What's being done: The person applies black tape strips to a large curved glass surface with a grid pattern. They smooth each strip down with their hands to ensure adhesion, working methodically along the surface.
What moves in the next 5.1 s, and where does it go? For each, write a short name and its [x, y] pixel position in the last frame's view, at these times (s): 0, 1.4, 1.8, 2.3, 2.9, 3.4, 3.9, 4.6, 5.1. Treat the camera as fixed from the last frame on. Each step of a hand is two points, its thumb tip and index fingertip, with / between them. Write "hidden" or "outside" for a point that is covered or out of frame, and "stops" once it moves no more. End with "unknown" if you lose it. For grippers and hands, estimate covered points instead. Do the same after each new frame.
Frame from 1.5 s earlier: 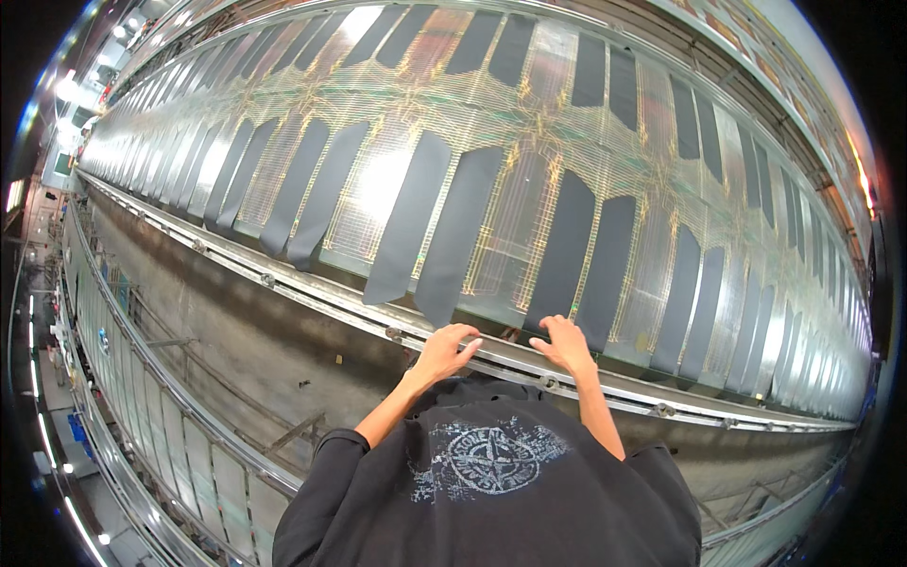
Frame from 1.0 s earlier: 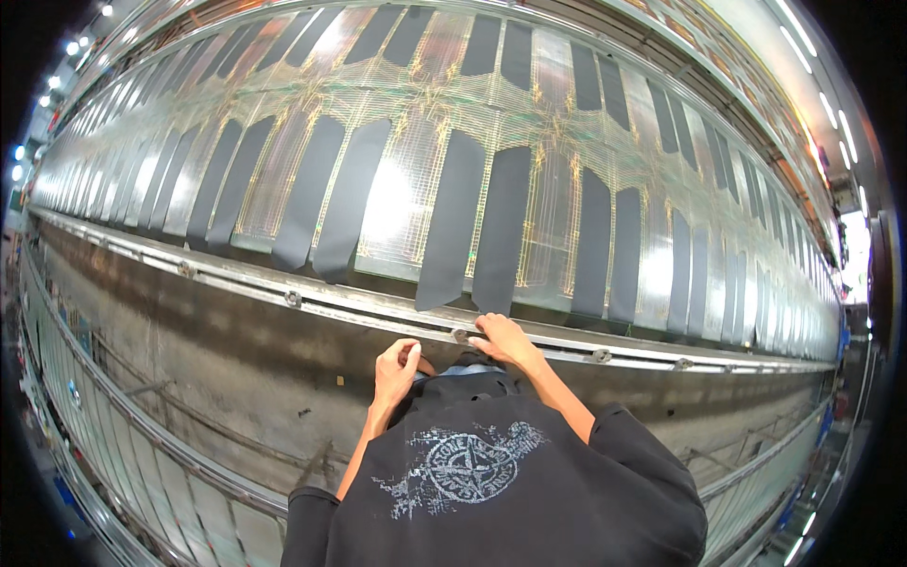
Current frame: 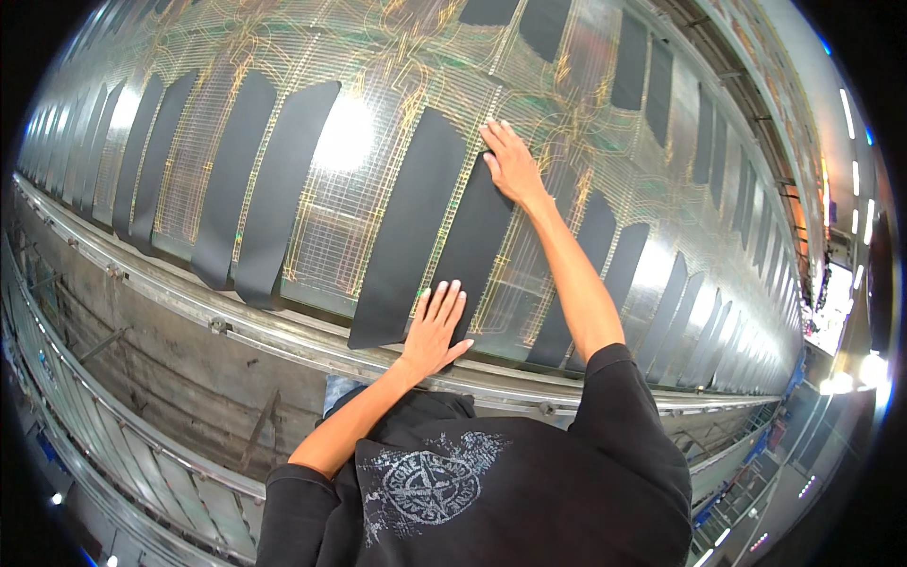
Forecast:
black strip: [475, 241] [473, 245] [473, 245] [473, 240] [474, 244] [474, 244] [474, 244] [472, 249] [496, 276]
left hand: [471, 341]/[463, 293] [470, 370]/[461, 323] [467, 374]/[461, 327] [467, 375]/[458, 329] [468, 373]/[459, 325] [467, 375]/[458, 322] [429, 374]/[422, 343] [397, 280]/[422, 256] [428, 203]/[471, 200]
right hand: [487, 153]/[484, 129] [495, 155]/[500, 149] [488, 158]/[495, 154] [487, 156]/[496, 152] [486, 166]/[499, 135] [444, 224]/[464, 192] [408, 337]/[413, 303] [449, 341]/[456, 353] [498, 337]/[486, 342]

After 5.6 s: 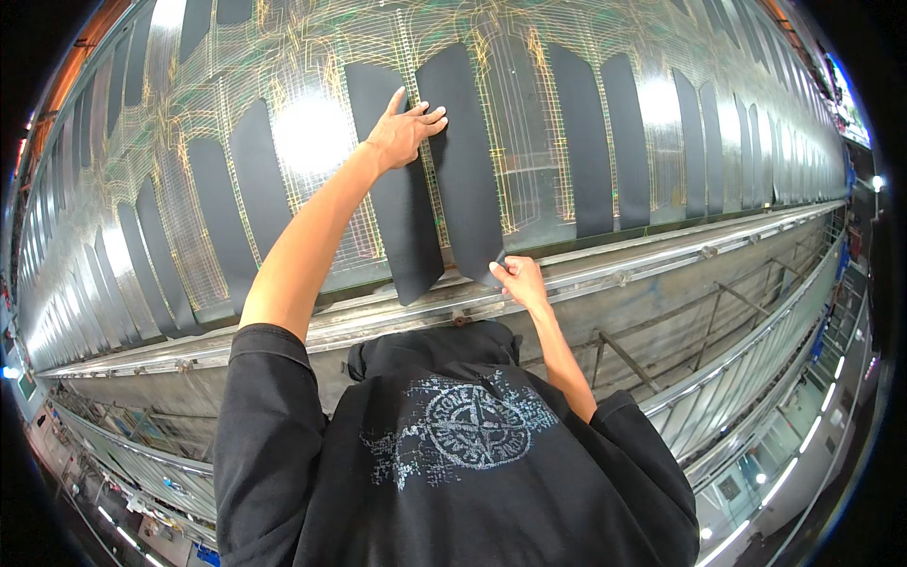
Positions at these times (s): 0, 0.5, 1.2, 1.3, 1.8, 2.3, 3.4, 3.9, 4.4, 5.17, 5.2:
black strip: [397, 187] [397, 187] [397, 187] [397, 187] [396, 179] [394, 190] [395, 187] [395, 187] [399, 190] [410, 164] [412, 166]
left hand: [407, 141]/[443, 122] [405, 144]/[442, 122] [494, 280]/[493, 237] [495, 286]/[497, 247] [381, 194]/[369, 164] [387, 120]/[381, 85] unknown
right hand: [490, 264]/[511, 280] [488, 264]/[501, 280] [494, 259]/[505, 267] [500, 258]/[506, 266] [444, 278]/[453, 279] [427, 272]/[433, 294] [432, 271]/[441, 294] [432, 269]/[438, 293] [432, 270]/[445, 292] [403, 75]/[412, 72] [403, 75]/[412, 73]

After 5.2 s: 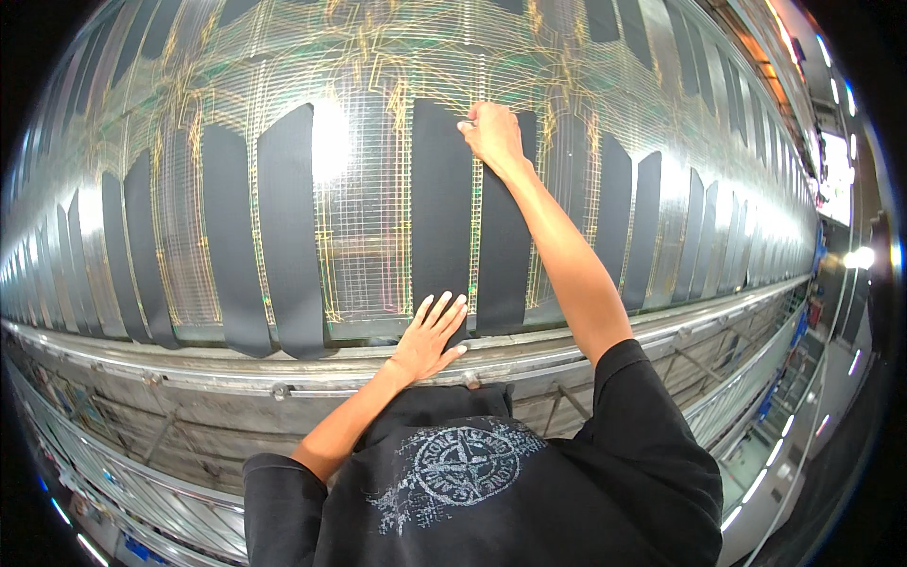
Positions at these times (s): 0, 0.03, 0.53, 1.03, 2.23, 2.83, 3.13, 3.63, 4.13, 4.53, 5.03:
right hand: [463, 123]/[471, 122] [462, 123]/[470, 123] [458, 127]/[465, 122] [455, 124]/[460, 116] [463, 120]/[467, 119] [456, 122]/[459, 120] [456, 122]/[460, 121] [457, 123]/[460, 119] [455, 135]/[455, 124] [402, 130]/[430, 84] [431, 297]/[434, 255]

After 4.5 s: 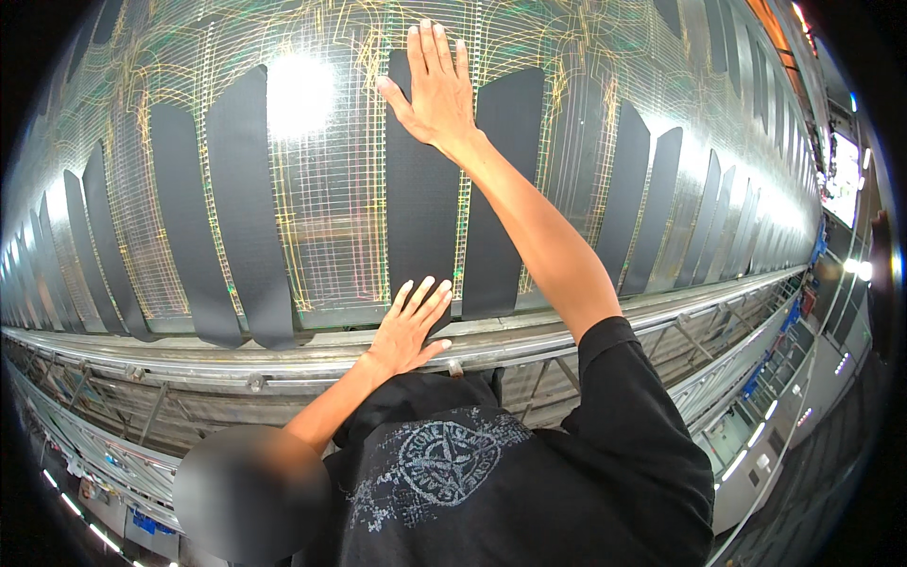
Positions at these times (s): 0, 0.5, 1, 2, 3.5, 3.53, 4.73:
black strip: [184, 227] [184, 227] [184, 227] [184, 227] [184, 227] [184, 227] [230, 209]
left hand: [451, 344]/[448, 293] [443, 344]/[440, 288] [325, 303]/[332, 301] [334, 313]/[343, 319] [266, 386]/[264, 372] [263, 383]/[261, 369] [292, 342]/[254, 287]
right hand: [376, 89]/[413, 33] [412, 279]/[415, 232] [541, 291]/[531, 293] [520, 295]/[522, 309] [349, 360]/[363, 347] [347, 360]/[361, 348] [245, 94]/[248, 90]

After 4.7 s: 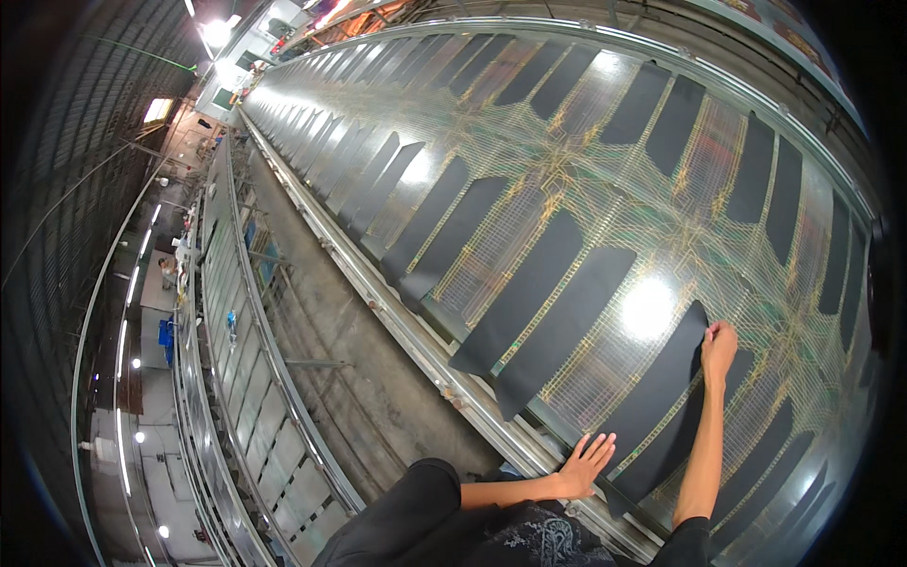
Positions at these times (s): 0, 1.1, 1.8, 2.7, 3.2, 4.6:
black strip: [656, 393] [656, 397] [645, 385] [640, 381] [647, 383] [647, 383]
left hand: [591, 495]/[610, 445] [573, 492]/[601, 442] [569, 496]/[598, 445] [568, 498]/[597, 444] [625, 464]/[631, 421] [607, 488]/[635, 468]
right hand: [711, 333]/[713, 332] [697, 354]/[707, 354] [702, 326]/[709, 325] [700, 329]/[707, 329] [715, 327]/[726, 315] [726, 346]/[728, 340]

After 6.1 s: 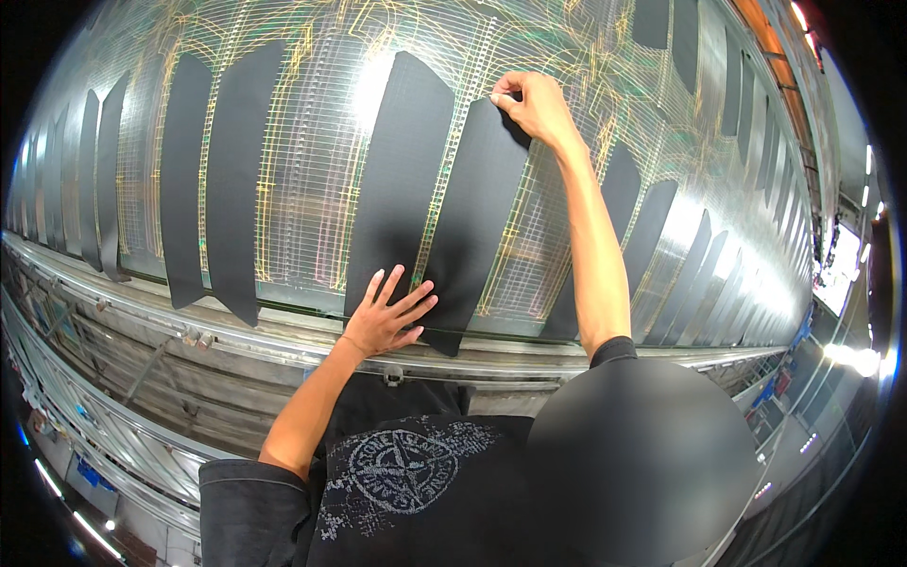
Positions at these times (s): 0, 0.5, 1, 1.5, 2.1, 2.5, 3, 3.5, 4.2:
black strip: [473, 220] [473, 219] [468, 231] [468, 231] [466, 228] [470, 250] stops
left hand: [421, 329]/[437, 298] [420, 330]/[437, 298] [420, 331]/[438, 296] [427, 358]/[425, 320] [433, 317]/[429, 327] [447, 334]/[428, 342] [427, 356]/[417, 370] [367, 311]/[377, 279] [357, 338]/[350, 315]
right hand: [495, 97]/[497, 94] [493, 97]/[497, 94] [446, 141]/[471, 98] [441, 178]/[465, 137] [453, 244]/[464, 211] [455, 242]/[464, 207] [431, 263]/[441, 226] [427, 322]/[429, 273] [381, 417]/[382, 378]

